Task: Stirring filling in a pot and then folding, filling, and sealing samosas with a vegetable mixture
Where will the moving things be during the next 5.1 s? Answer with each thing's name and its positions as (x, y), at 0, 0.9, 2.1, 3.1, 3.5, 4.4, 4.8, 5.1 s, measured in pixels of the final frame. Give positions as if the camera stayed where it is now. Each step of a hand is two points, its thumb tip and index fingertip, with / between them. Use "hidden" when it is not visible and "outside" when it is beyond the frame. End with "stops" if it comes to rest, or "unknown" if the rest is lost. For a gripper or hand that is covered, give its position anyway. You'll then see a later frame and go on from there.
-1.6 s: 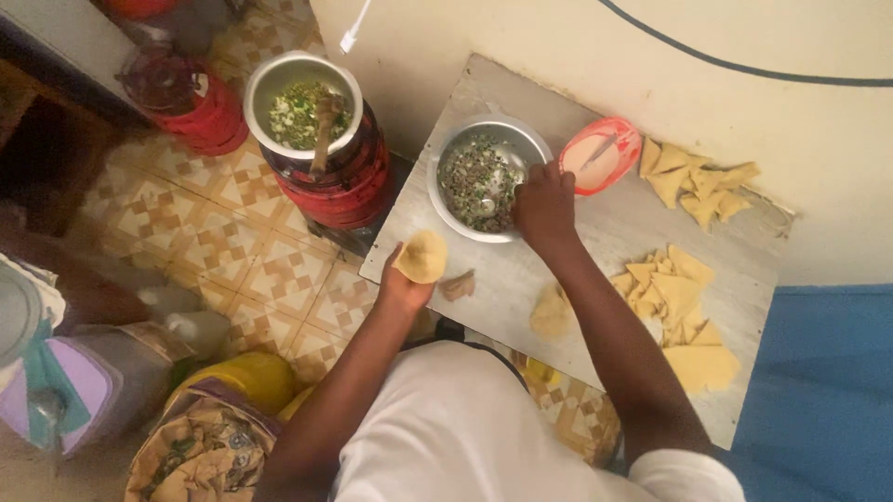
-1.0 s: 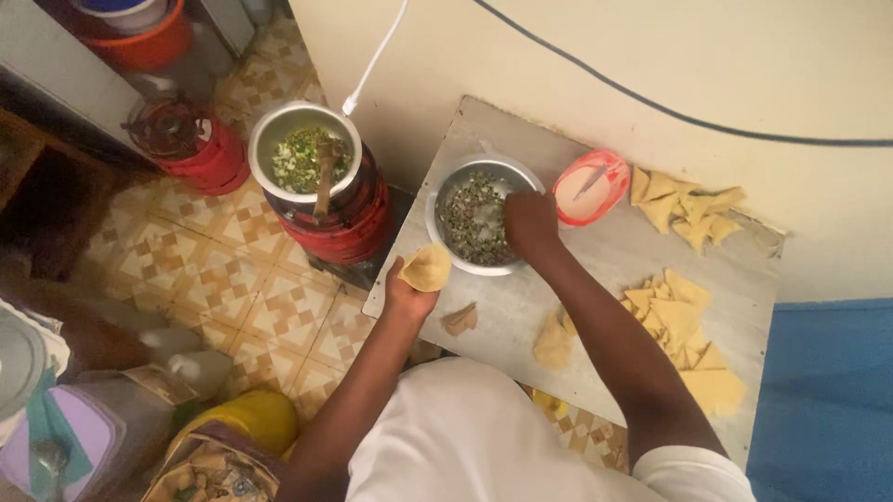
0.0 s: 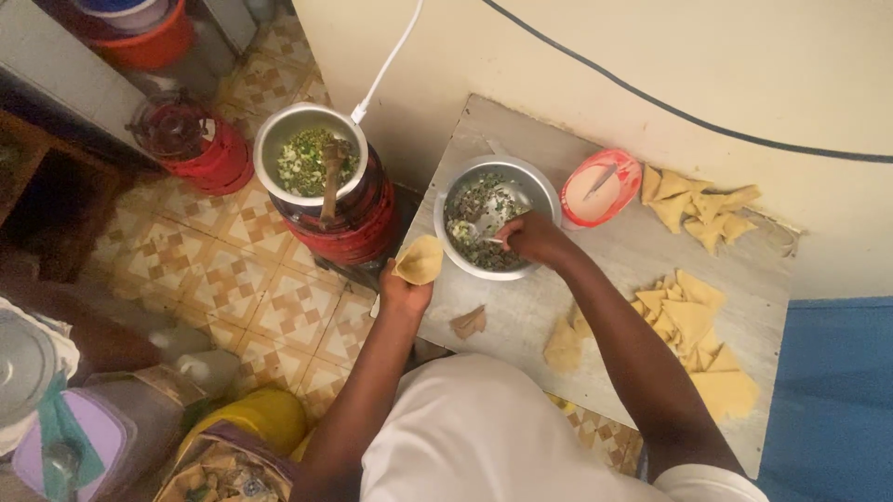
samosa pastry pocket: (419, 261) (455, 230) (420, 255) (429, 262) (430, 263) (441, 242) (439, 255) (422, 244)
metal spoon: (488, 236) (491, 218) hidden hidden (482, 240) (474, 228) (485, 237) (529, 202)
left hand: (393, 257)/(413, 244) (431, 217)/(447, 205) (391, 248)/(414, 234) (403, 255)/(420, 242) (402, 255)/(423, 242) (412, 226)/(435, 216) (426, 231)/(443, 227) (406, 229)/(422, 221)
right hand: (513, 239)/(500, 239) (513, 236)/(506, 225) (527, 235)/(526, 222) (496, 240)/(494, 229) (495, 248)/(489, 242) (508, 242)/(489, 228) (518, 248)/(507, 243) (546, 219)/(543, 217)

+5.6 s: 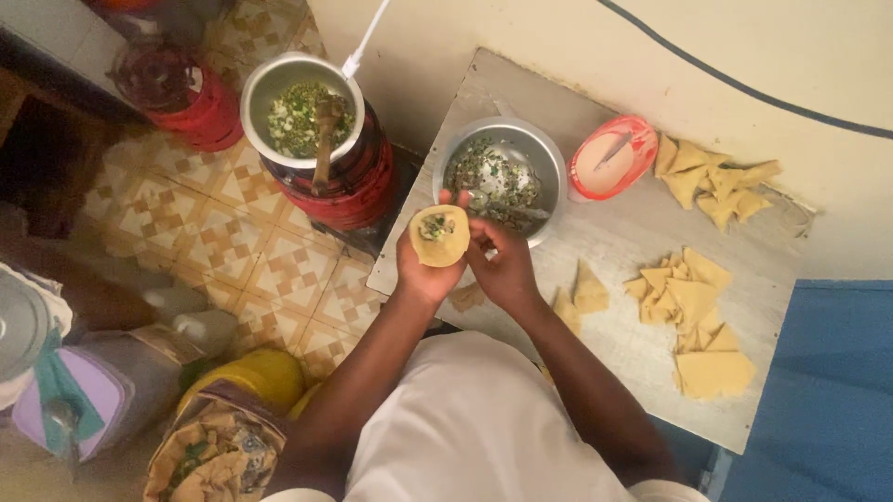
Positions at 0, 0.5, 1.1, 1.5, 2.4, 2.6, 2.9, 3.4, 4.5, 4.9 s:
samosa pastry pocket: (440, 236) (470, 266) (471, 264) (460, 268) (503, 262) (488, 269) (479, 273) (539, 290) (624, 332) (624, 332)
small brown cardboard scrap: (467, 297) (467, 297) (467, 297) (467, 297) (467, 297) (467, 297) (467, 297) (467, 297) (438, 286) (274, 226)
left hand: (422, 211)/(444, 193) (441, 239)/(418, 222) (452, 268)/(460, 235) (440, 275)/(447, 241) (492, 316)/(478, 256) (504, 296)/(483, 258) (486, 292)/(482, 261) (550, 308)/(546, 299) (447, 287)/(436, 287) (267, 232)/(278, 221)
right hand: (463, 236)/(457, 224) (473, 256)/(474, 238) (477, 264)/(481, 252) (473, 275)/(474, 248) (520, 274)/(527, 240) (502, 301)/(498, 256) (497, 287)/(500, 263) (556, 316)/(559, 285) (514, 310)/(512, 294) (340, 207)/(331, 166)

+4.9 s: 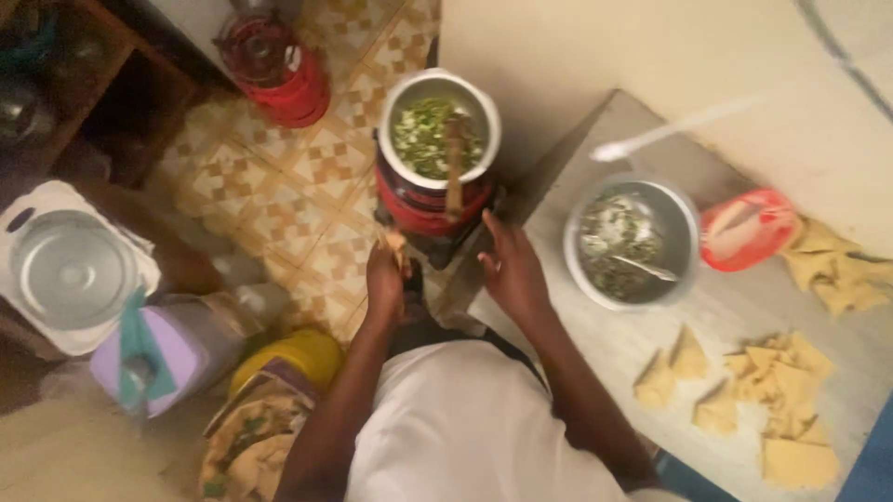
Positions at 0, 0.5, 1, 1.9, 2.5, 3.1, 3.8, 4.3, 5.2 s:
small brown cardboard scrap: (395, 245) (377, 159) (398, 159) (402, 162) (396, 157) (400, 161) stops
wooden spoon: (455, 167) (446, 161) (444, 168) (471, 140) (449, 121) (453, 141) (446, 156) (436, 147) (427, 162)
left hand: (388, 251)/(398, 240) (386, 168)/(379, 146) (396, 154)/(391, 157) (392, 158)/(393, 166) (390, 147)/(384, 163) (390, 147)/(386, 163) (389, 152)/(384, 167) (390, 153)/(384, 169) (395, 149)/(374, 150)
right hand: (486, 252)/(490, 212) (431, 208)/(426, 175) (436, 169)/(432, 154) (466, 127)/(461, 111) (427, 122)/(432, 114) (483, 134)/(473, 138) (421, 180)/(434, 181) (428, 153)/(431, 147) (418, 167)/(411, 151)

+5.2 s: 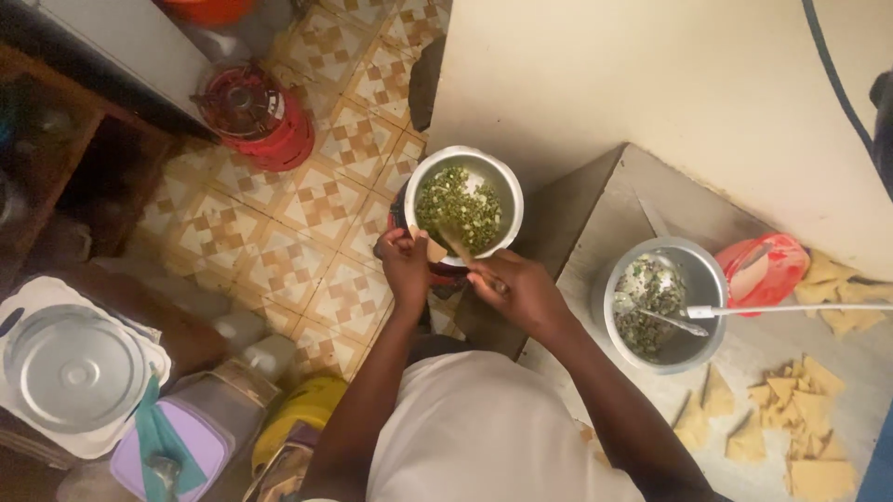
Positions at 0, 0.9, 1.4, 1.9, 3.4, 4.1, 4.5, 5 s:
small brown cardboard scrap: (433, 248) (378, 275) (304, 397) hidden hidden hidden (133, 342) hidden
clear plastic measuring jug: hidden hidden hidden hidden outside (137, 42) (379, 151) (437, 165)
left hand: (423, 233)/(400, 233) (365, 266)/(355, 266) (311, 393)/(315, 393) (235, 375)/(233, 379) (142, 365)/(139, 369) (47, 337)/(55, 332) (136, 343)/(132, 335) (161, 320)/(150, 307)
right hand: (474, 282)/(465, 266) (482, 291)/(508, 262) (435, 389)/(430, 370) (303, 332)/(311, 333) outside (153, 67)/(168, 96) (387, 176)/(379, 211) (438, 195)/(426, 240)

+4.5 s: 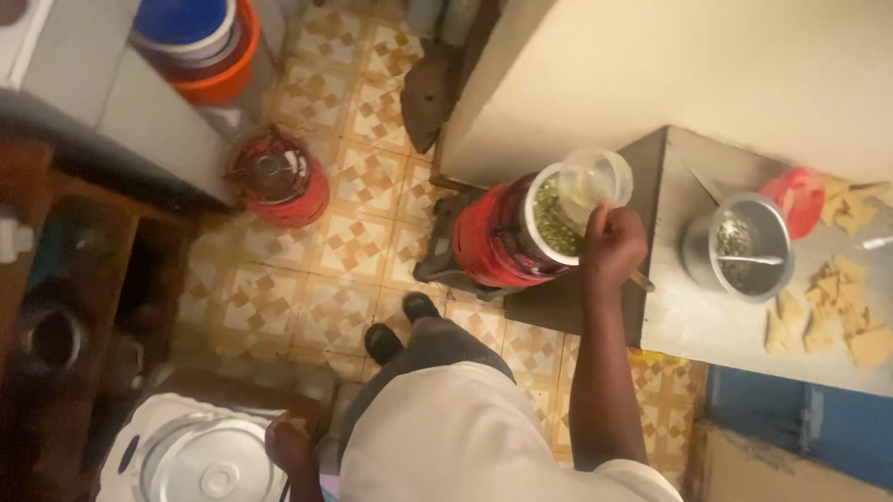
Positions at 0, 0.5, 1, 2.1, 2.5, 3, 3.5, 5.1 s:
small brown cardboard scrap: (296, 423) hidden hidden hidden hidden hidden hidden (206, 397)
clear plastic measuring jug: (593, 185) (683, 187) (733, 173) (655, 194) (643, 190) (663, 187) (610, 196) outside
left hand: (300, 423)/(292, 417) (309, 395)/(294, 386) (343, 410)/(325, 399) (362, 421)/(359, 414) (353, 419)/(353, 405) (329, 417)/(326, 417) (318, 412)/(314, 402) (206, 397)/(227, 397)
right hand: (607, 204)/(606, 233) (683, 208)/(683, 245) (740, 202)/(745, 247) (670, 223)/(673, 249) (651, 207)/(653, 240) (669, 207)/(664, 245) (624, 220)/(622, 236) (190, 206)/(176, 198)

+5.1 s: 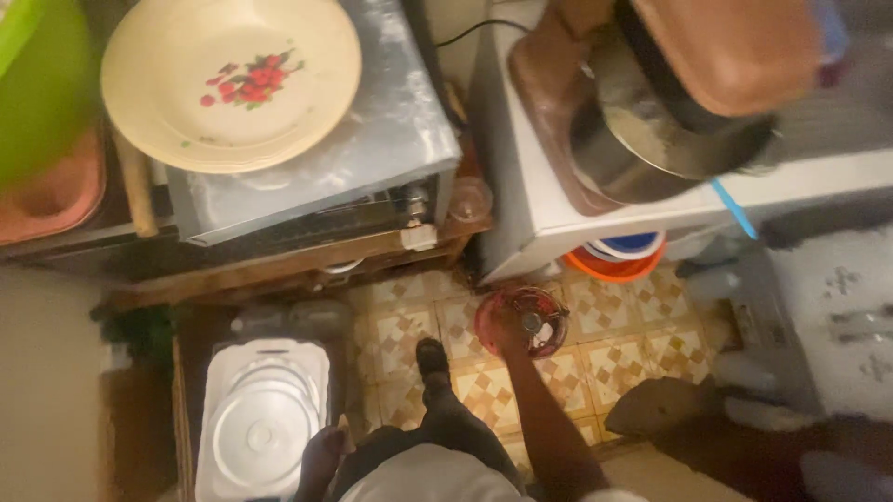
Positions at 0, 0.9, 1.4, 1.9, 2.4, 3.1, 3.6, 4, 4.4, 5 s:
small brown cardboard scrap: (342, 425) outside outside outside outside outside outside outside outside outside
left hand: (343, 430)/(345, 441) outside outside outside outside outside outside outside outside outside
right hand: (488, 323)/(490, 312) outside outside outside outside outside outside outside outside outside

